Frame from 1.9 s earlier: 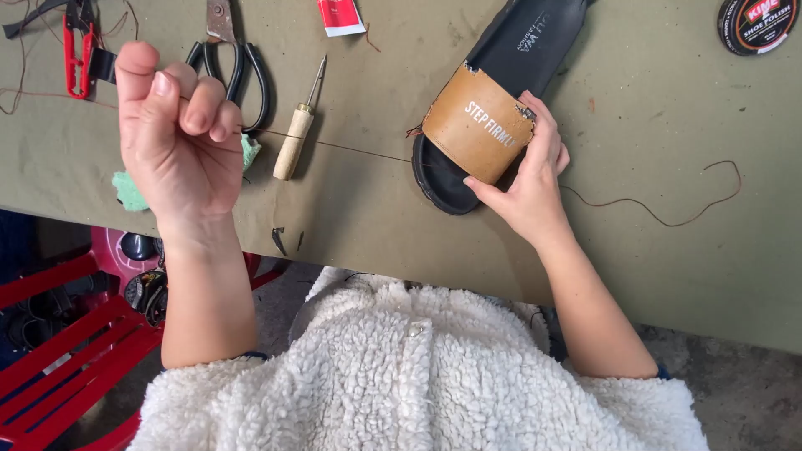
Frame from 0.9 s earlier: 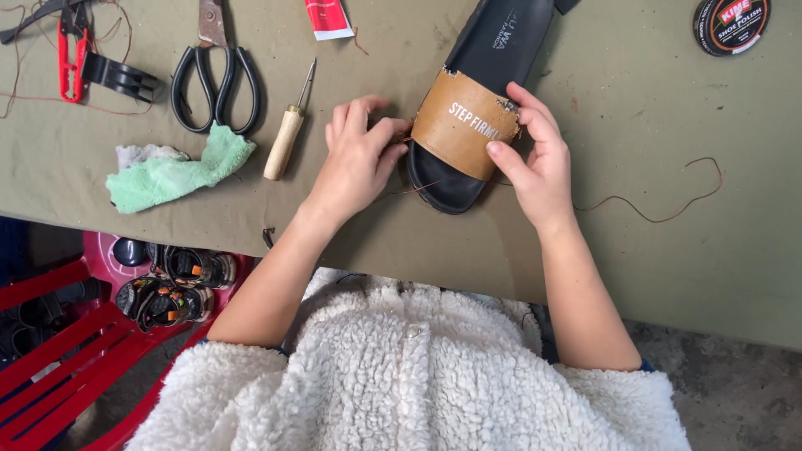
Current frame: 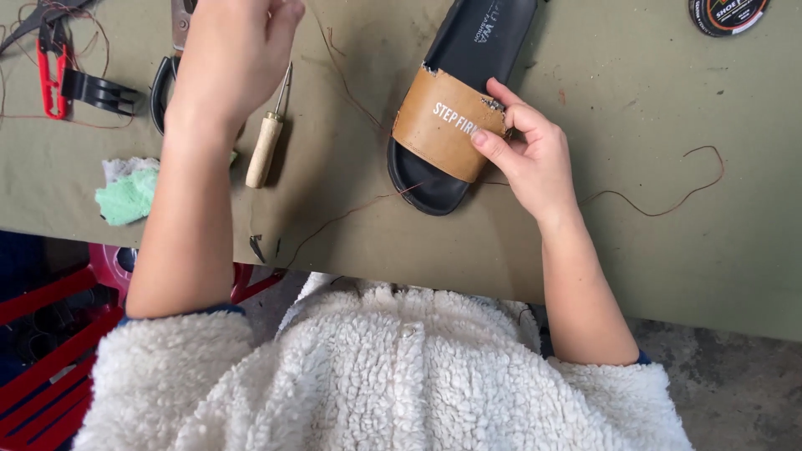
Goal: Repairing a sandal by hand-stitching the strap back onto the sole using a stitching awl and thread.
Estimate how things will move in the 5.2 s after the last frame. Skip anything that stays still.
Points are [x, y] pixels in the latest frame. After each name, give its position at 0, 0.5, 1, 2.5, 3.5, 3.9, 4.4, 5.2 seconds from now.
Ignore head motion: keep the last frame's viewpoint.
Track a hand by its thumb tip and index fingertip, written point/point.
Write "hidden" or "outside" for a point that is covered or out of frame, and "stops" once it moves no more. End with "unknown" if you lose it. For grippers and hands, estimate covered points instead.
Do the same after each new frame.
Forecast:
black slide sandal with tan strap: [460, 103] [466, 114] [463, 117] [471, 98] [477, 105] [479, 104] [463, 115] [478, 114]
wooden-handled stitching awl: [267, 140] [285, 134] [364, 203] [409, 167] [447, 165] [464, 163] [448, 174] [458, 172]
short brown thread tails: [348, 88] [357, 112] stops
left hand: [287, 7]/[264, 29] [283, 158]/[269, 110] [350, 226]/[355, 204] [393, 185]/[401, 161] [431, 177]/[433, 153] [429, 162]/[438, 168] [417, 175]/[412, 188] [417, 169]/[423, 184]
right hand: [475, 133]/[509, 151] [492, 121]/[521, 140] [485, 196]/[522, 124] [468, 188]/[478, 129] [475, 187]/[521, 98] [479, 183]/[490, 159] [470, 183]/[499, 101] [519, 117]/[535, 129]

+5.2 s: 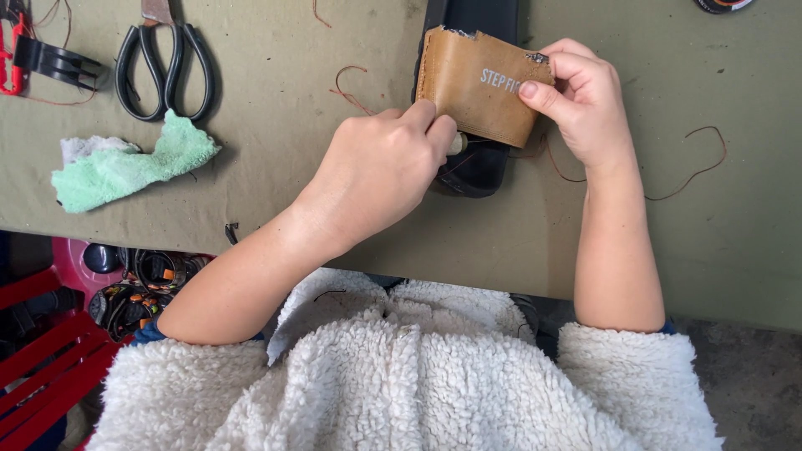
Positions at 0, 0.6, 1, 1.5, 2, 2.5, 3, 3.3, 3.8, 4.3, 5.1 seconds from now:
wooden-handled stitching awl: [456, 143] [461, 144] [455, 142] [428, 149] [433, 142] [420, 136] [445, 150] [439, 145] [449, 155] [436, 149] [456, 159]
left hand: [411, 137]/[419, 152] [413, 138]/[431, 145] [422, 138]/[434, 132] [419, 163]/[393, 147] [424, 149]/[393, 138] [426, 146]/[386, 130] [440, 150]/[395, 160] [445, 155]/[401, 149] [447, 152]/[414, 176] [450, 158]/[405, 171] [462, 172]/[427, 157]
right hand: [520, 85]/[537, 99] [517, 85]/[536, 99] [508, 84]/[540, 99] [483, 180]/[524, 72] [472, 196]/[526, 70] stops

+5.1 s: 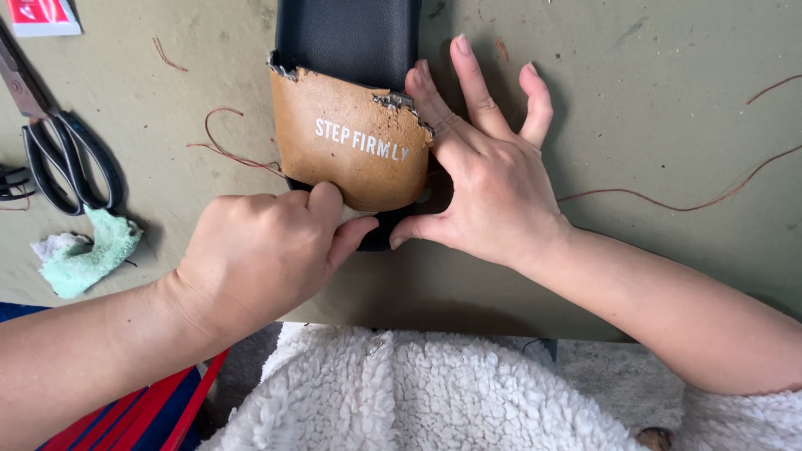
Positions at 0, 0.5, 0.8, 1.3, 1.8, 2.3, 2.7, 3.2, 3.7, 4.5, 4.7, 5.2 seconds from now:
black slide sandal with tan strap: [351, 125] [272, 115] [257, 113] [263, 112] [306, 123] [295, 116] [289, 114] [300, 103] [294, 107] [287, 108] [283, 105] [286, 100]
wooden-handled stitching awl: [353, 213] [251, 200] [242, 194] [240, 199] [283, 211] [286, 212] [310, 214] [330, 203] [324, 208] [318, 204] [318, 202] [322, 197]
long brown stitching thread: [633, 192] [633, 192] [633, 192] [633, 192] [558, 173] [556, 143] [525, 154] [499, 139] [496, 145] [483, 137] [488, 135] [487, 131]
left hand: [369, 224]/[304, 230] [240, 211]/[238, 220] [227, 209]/[244, 217] [228, 215]/[246, 216] [291, 221]/[263, 221] [295, 224]/[265, 219] [321, 228]/[282, 228] [316, 209]/[298, 225] [310, 217]/[296, 229] [305, 215]/[296, 225] [307, 213]/[298, 223] [316, 210]/[304, 219]
right hand: [385, 248]/[415, 79] [442, 222]/[420, 133] [371, 237]/[355, 167] [332, 230]/[313, 169] [604, 265]/[588, 266] [645, 168]/[638, 170] [451, 146]/[471, 152] [455, 123]/[461, 109] [437, 144]/[436, 128] [425, 153]/[444, 127] [434, 144]/[448, 128] [446, 131]/[451, 121]

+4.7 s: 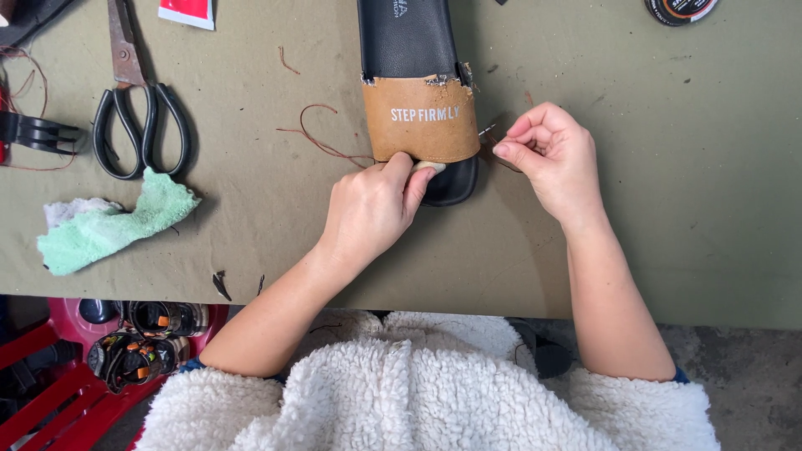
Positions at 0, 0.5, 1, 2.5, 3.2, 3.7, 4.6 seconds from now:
black slide sandal with tan strap: [417, 100] [416, 99] [429, 58] [420, 72] [432, 75] [432, 65] [432, 65]
wooden-handled stitching awl: [430, 167] [429, 166] [452, 118] [439, 155] [380, 185] [382, 172] [403, 124]
long brown stitching thread: [506, 165] [504, 165] [502, 97] [554, 206] [535, 219] [497, 106] [536, 160]
left hand: [424, 172]/[403, 186] [426, 173]/[403, 187] [457, 125]/[422, 152] [424, 146]/[434, 181] [374, 210]/[342, 225] [378, 188]/[351, 201] [399, 137]/[374, 153]
right hand: [498, 147]/[511, 136] [507, 139]/[514, 132] [491, 104]/[512, 66] [494, 107]/[487, 91] [494, 99]/[493, 82] [519, 108]/[515, 74] [505, 82]/[507, 83]

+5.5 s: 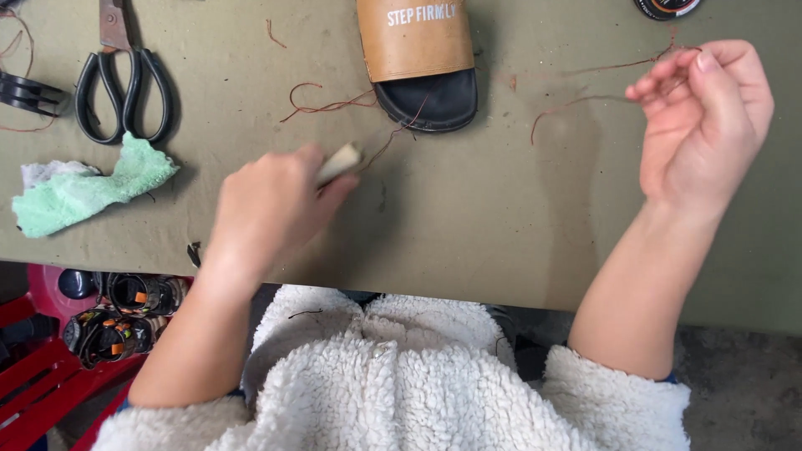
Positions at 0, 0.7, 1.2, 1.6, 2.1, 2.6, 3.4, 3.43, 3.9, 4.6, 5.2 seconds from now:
black slide sandal with tan strap: [416, 40] [416, 40] [416, 40] [416, 40] [416, 40] [416, 40] [418, 37] [418, 40] [429, 40] [442, 41] [432, 35]
wooden-handled stitching awl: [341, 162] [536, 86] [538, 128] [535, 144] [527, 129] [506, 139] [379, 87] [381, 89] [387, 93] [425, 75] [409, 73]
long brown stitching thread: [614, 66] [594, 141] [578, 149] [543, 169] [614, 176] [656, 187] stops
left hand: [349, 181]/[308, 184] [532, 119]/[508, 122] [532, 148]/[514, 151] [528, 164]/[503, 162] [523, 155]/[493, 154] [496, 156]/[520, 126] [373, 109]/[345, 94] [373, 110]/[345, 97] [377, 112]/[349, 114] [378, 90]/[389, 70] [384, 79]/[369, 92]
right hand: [693, 59]/[692, 63] [649, 158]/[648, 160] [609, 160]/[603, 130] [554, 171]/[548, 180] [707, 193]/[705, 195] [740, 160]/[747, 135] [451, 95]/[443, 80] [451, 96]/[442, 86] [461, 97]/[456, 57] stops

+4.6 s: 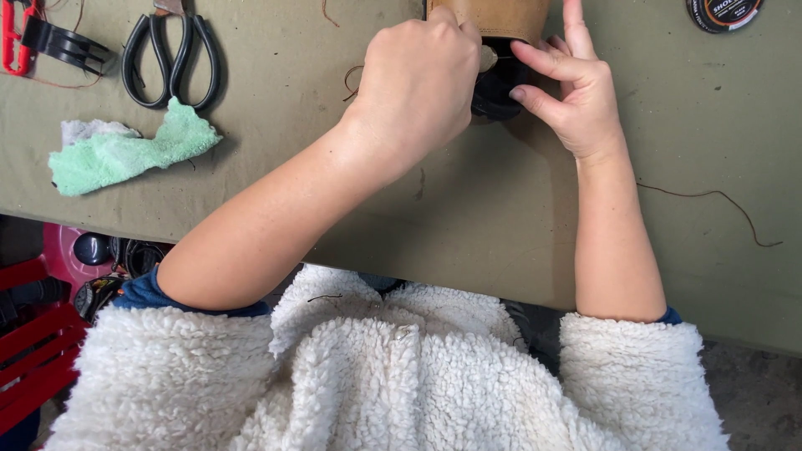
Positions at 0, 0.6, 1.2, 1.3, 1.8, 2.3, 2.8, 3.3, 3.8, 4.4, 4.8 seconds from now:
black slide sandal with tan strap: [499, 28] [491, 20] [490, 13] [483, 14] outside outside outside outside outside outside outside
wooden-handled stitching awl: [485, 58] [469, 55] [469, 55] [453, 62] [445, 44] [470, 52] [455, 51] [477, 62] [466, 51] [468, 58] [447, 54]
left hand: [435, 70]/[449, 50] [444, 59]/[424, 72] [446, 70]/[430, 52] [434, 83]/[423, 50] [441, 49]/[417, 33] [465, 48]/[415, 49] [472, 59]/[423, 65] [477, 72]/[440, 60] [486, 55]/[438, 75] [486, 63]/[440, 78] [467, 55]/[439, 78]
right hand: [512, 89]/[516, 47] [515, 86]/[515, 46] [546, 75]/[581, 30] [514, 102]/outside [487, 105]/outside [488, 104]/outside [489, 109]/[522, 1] [490, 109]/[520, 1] [486, 110]/[517, 1] [489, 108]/outside [547, 66]/outside

